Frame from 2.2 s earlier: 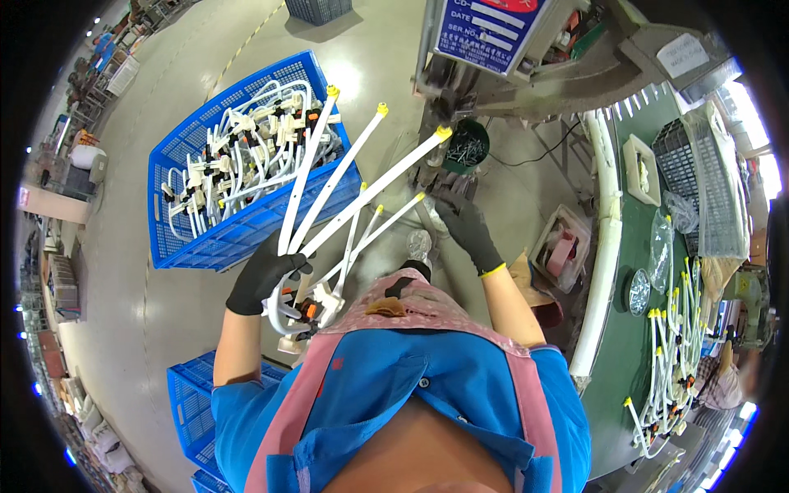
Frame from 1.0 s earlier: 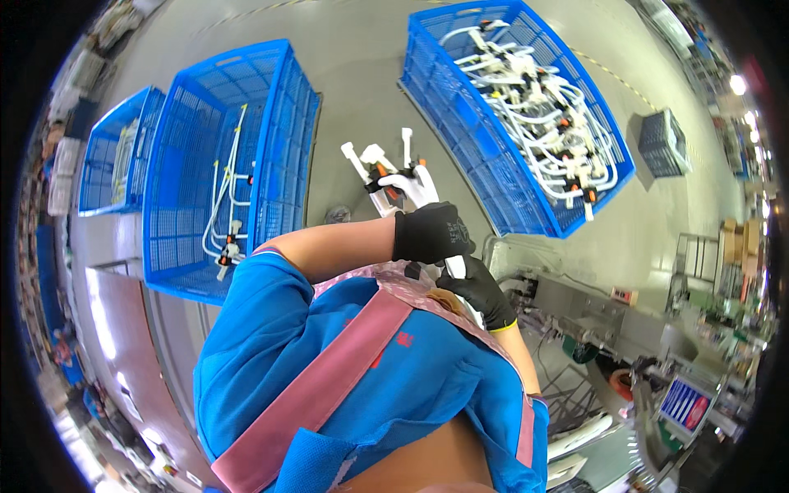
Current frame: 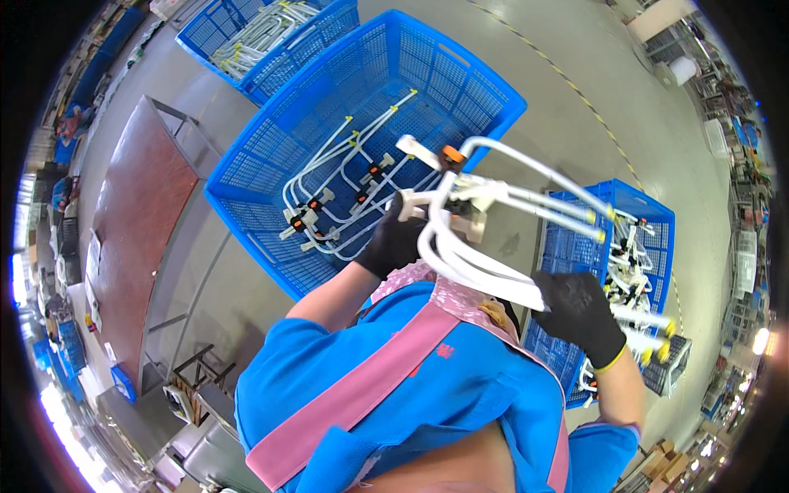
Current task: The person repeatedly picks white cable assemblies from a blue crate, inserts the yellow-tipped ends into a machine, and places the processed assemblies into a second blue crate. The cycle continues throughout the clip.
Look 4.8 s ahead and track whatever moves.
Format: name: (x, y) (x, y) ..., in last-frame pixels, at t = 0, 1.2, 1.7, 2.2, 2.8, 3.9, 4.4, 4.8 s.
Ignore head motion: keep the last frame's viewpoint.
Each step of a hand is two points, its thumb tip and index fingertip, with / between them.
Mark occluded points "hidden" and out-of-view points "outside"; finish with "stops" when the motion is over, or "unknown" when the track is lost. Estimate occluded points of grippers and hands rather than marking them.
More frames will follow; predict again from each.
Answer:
bunch of white U-shaped tube assemblies with yellow tips: (499, 232) (436, 166) (436, 166) hidden hidden hidden hidden hidden
bunch of white U-shaped tube assemblies with yellow tips: hidden (599, 367) (599, 367) (599, 367) (599, 365) (640, 400) (661, 392) (659, 410)
left hand: (393, 191)/(443, 196) (489, 207)/(485, 210) (553, 312)/(551, 311) (589, 333)/(584, 330) (599, 315)/(601, 307) (638, 402)/(639, 391) (657, 380)/(659, 378) (640, 330)/(635, 329)
right hand: (540, 312)/(536, 283) (517, 354)/(524, 348) (532, 391)/(531, 389) (562, 383)/(559, 384) (591, 374)/(589, 369) (639, 406)/(630, 403) (662, 392)/(661, 390) (662, 410)/(655, 406)

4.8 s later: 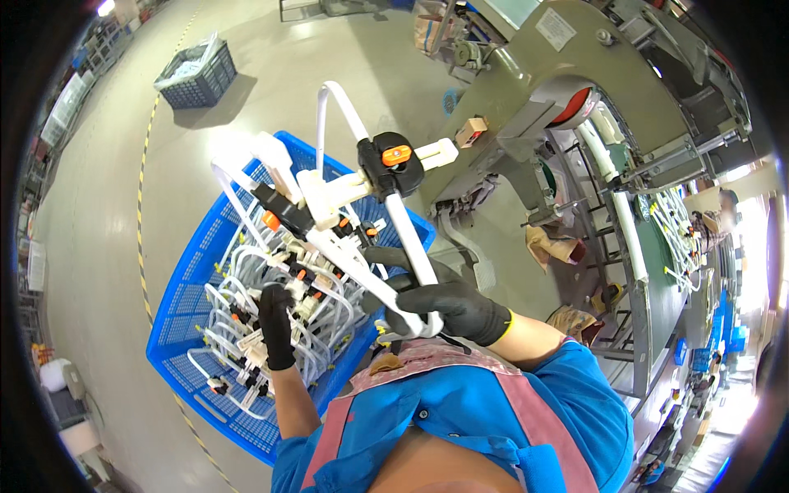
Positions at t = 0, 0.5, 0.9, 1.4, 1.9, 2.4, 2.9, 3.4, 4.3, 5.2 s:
bunch of white U-shaped tube assemblies with yellow tips: (345, 203) (478, 167) (486, 156) (489, 273) (509, 409) (497, 422) (521, 345) (547, 298) (524, 290) (520, 293)
left hand: (281, 303)/(284, 301) (289, 334)/(284, 336) (259, 337)/(275, 339) (523, 324)/(511, 294) (529, 466)/(514, 423) (506, 489)/(489, 456) (513, 404)/(507, 401) (522, 353)/(515, 341) (511, 354)/(515, 331) (500, 355)/(504, 328)
right hand: (407, 307)/(373, 257) (550, 272)/(511, 226) (562, 260)/(521, 211) (575, 341)/(548, 326) (589, 374)/(554, 365) (524, 378)/(519, 369) (525, 355)/(526, 354) (577, 297)/(580, 285) (574, 190)/(567, 180) (574, 192)/(566, 182)

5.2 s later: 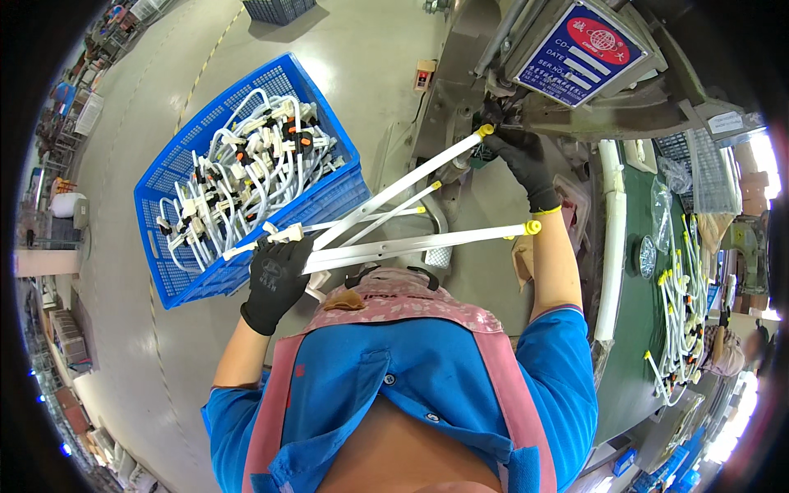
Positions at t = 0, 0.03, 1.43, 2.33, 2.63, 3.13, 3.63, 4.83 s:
bunch of white U-shaped tube assemblies with yellow tips: (370, 230) (370, 231) (394, 236) (409, 240) (414, 239) (397, 242) (399, 245) (400, 249)
left hand: (305, 275)/(309, 241) (305, 274)/(309, 241) (324, 281)/(319, 257) (348, 302)/(337, 278) (347, 310)/(339, 283) (336, 298)/(330, 282) (341, 310)/(331, 288) (349, 320)/(363, 286)
right hand: (487, 142)/(485, 130) (487, 143)/(484, 130) (495, 181)/(492, 171) (494, 167)/(494, 159) (499, 153)/(497, 145) (464, 132)/(460, 123) (460, 127)/(459, 118) (465, 184)/(459, 176)

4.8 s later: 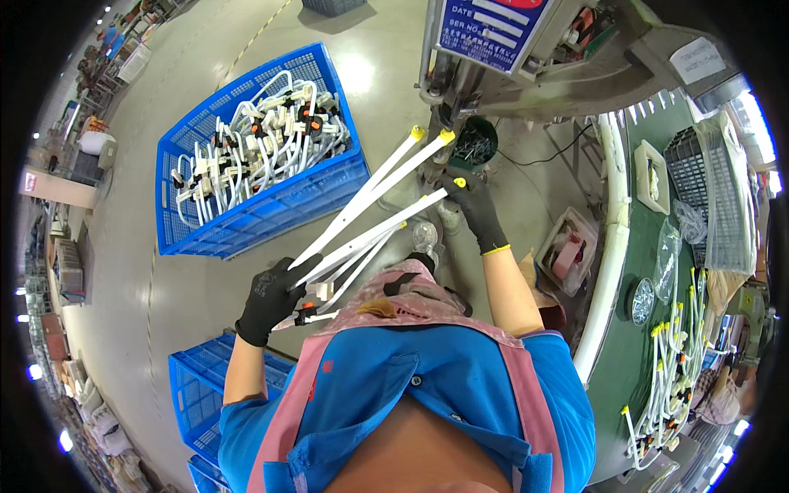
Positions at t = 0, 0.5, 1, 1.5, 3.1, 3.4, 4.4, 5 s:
bunch of white U-shaped tube assemblies with yellow tips: (364, 232) (351, 218) (348, 212) (348, 211) (209, 314) (215, 309) (302, 239) (362, 250)
left hand: (301, 290)/(317, 258) (282, 258)/(297, 225) (289, 251)/(299, 217) (295, 253)/(302, 221) (97, 336)/(77, 284) (126, 290)/(124, 270) (261, 310)/(259, 289) (308, 326)/(304, 305)
right hand: (445, 182)/(442, 174) (456, 138)/(458, 127) (439, 129)/(447, 116) (442, 146)/(449, 136) (318, 187)/(298, 178) (300, 201)/(278, 187) (401, 154)/(385, 145) (469, 146)/(470, 149)

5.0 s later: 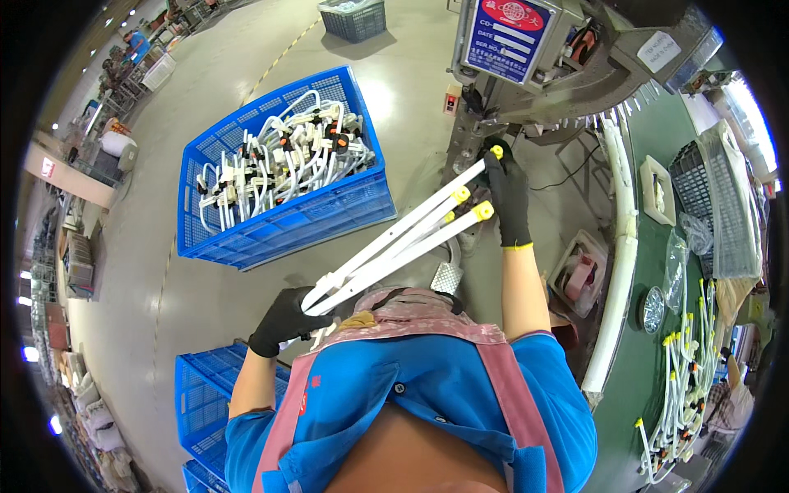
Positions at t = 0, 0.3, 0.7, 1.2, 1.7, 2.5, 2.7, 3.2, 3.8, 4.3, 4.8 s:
bunch of white U-shaped tube assemblies with yellow tips: (388, 250) (382, 239) (383, 237) (383, 244) (384, 246) (387, 251) (388, 246) (392, 217) (396, 211) (395, 225) (403, 226)
left hand: (331, 322)/(328, 303) (327, 311)/(326, 295) (331, 303)/(330, 283) (327, 311)/(325, 295) (336, 317)/(334, 298) (345, 319)/(337, 290) (344, 316)/(337, 285) (343, 264)/(342, 220) (353, 257)/(349, 224) (344, 268)/(354, 232) (355, 274)/(363, 242)
right hand: (487, 159)/(488, 163) (474, 138)/(482, 133) (467, 136)/(473, 130) (465, 152)/(470, 149) (446, 189)/(438, 185) (438, 192)/(439, 190) (440, 189)/(441, 186) (473, 151)/(474, 150) (471, 149)/(474, 142) (467, 163)/(470, 161) (479, 174)/(478, 165)

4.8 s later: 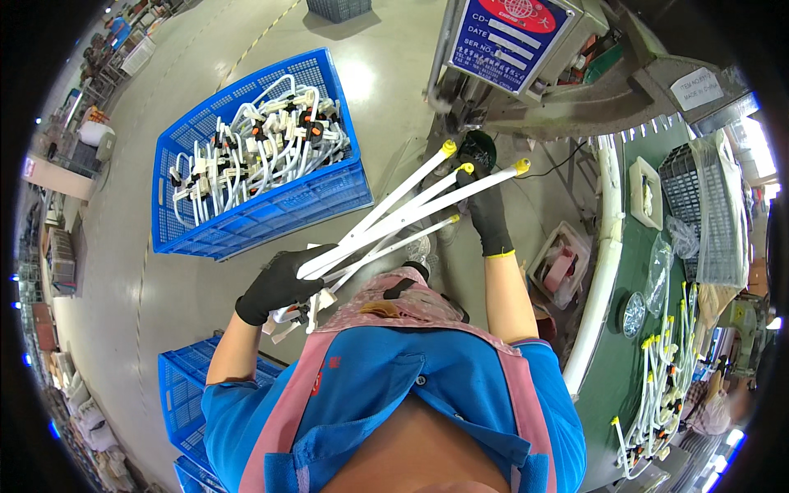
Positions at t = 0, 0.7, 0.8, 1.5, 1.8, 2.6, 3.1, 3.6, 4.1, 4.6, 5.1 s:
bunch of white U-shaped tube assemblies with yellow tips: (376, 232) (367, 221) (369, 221) (365, 217) (361, 225) (353, 241) (301, 295) (226, 384) (207, 425) (224, 492) outside
left hand: (325, 286)/(333, 250) (311, 275)/(320, 234) (312, 274)/(319, 233) (308, 267)/(312, 229) (302, 268)/(313, 234) (317, 282)/(320, 234) (292, 328)/(291, 292) (247, 378)/(224, 359) (218, 447)/(221, 424) outside/(248, 491) outside
right hand: (459, 175)/(459, 164) (451, 149)/(454, 137) (451, 148)/(455, 137) (448, 148)/(453, 137) (443, 152)/(444, 149) (416, 250)/(419, 252) (337, 306)/(313, 276) (267, 374)/(261, 368) (202, 417)/(192, 421) (207, 470)/(214, 488) (204, 477)/outside

